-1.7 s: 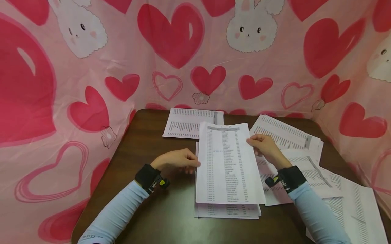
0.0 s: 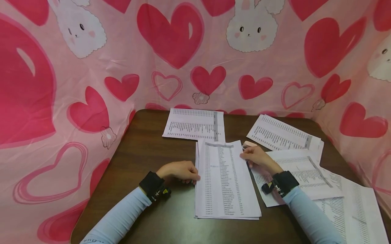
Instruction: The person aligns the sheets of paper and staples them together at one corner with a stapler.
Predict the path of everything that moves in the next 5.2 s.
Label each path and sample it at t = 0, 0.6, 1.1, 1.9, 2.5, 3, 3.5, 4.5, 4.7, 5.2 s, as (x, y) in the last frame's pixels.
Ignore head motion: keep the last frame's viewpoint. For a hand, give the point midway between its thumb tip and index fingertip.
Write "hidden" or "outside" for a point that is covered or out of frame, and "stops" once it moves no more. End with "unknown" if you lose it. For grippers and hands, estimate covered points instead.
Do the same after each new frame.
left hand: (194, 183) (191, 179) (189, 168) (171, 129) (163, 122) (162, 124) (162, 124) (159, 123) (159, 121) (156, 120)
right hand: (239, 157) (242, 157) (238, 151) (221, 129) (223, 126) (224, 126) (222, 126) (220, 126) (218, 123) (215, 120)

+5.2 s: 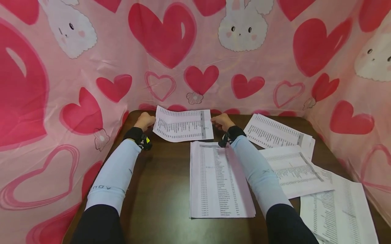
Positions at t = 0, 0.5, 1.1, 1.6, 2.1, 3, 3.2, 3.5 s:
printed paper sheet: (183, 125) (183, 117) (190, 119) (198, 121) (206, 124) (213, 133) (213, 136) hidden
left hand: (149, 121) (147, 122) (154, 125) (163, 130) (175, 138) (194, 157) (198, 163) unknown
right hand: (209, 120) (211, 118) (218, 117) (224, 114) (228, 110) stops

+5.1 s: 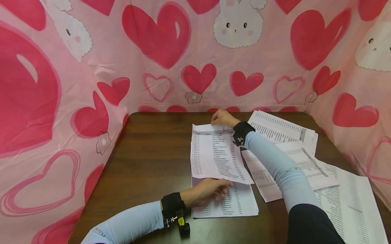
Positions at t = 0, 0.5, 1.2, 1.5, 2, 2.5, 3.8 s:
printed paper sheet: (218, 153) (219, 160) (215, 165) (219, 166) (217, 170) (214, 169) (214, 169)
left hand: (230, 188) (233, 192) (233, 210) (235, 217) (235, 206) (236, 185) (235, 147)
right hand: (210, 124) (209, 129) (209, 133) (208, 134) (208, 134) (217, 126) (269, 129)

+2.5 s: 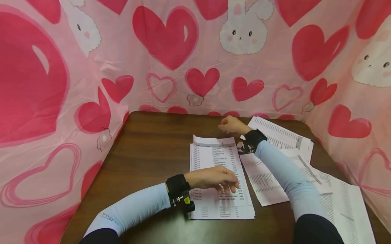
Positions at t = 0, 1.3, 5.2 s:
printed paper sheet: (285, 176) (285, 176) (281, 162)
left hand: (235, 187) (236, 150) (235, 152)
right hand: (218, 128) (268, 134) (308, 144)

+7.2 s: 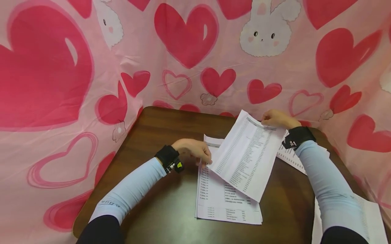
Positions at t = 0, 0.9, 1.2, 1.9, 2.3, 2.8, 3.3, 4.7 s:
printed paper sheet: (247, 155) (238, 158) (234, 159) (228, 164) (227, 166) (229, 170) (229, 174) (230, 180)
left hand: (207, 166) (202, 182) (200, 185) (198, 193) (197, 194) (197, 196) (197, 195) (233, 177)
right hand: (260, 124) (244, 123) (236, 124) (223, 129) (222, 132) (220, 135) (222, 138) (259, 137)

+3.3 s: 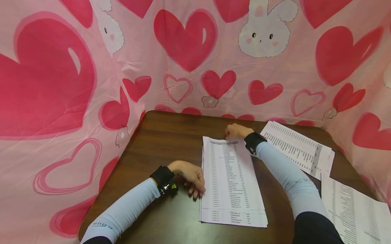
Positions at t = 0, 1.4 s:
left hand: (200, 197) (235, 178)
right hand: (224, 139) (261, 137)

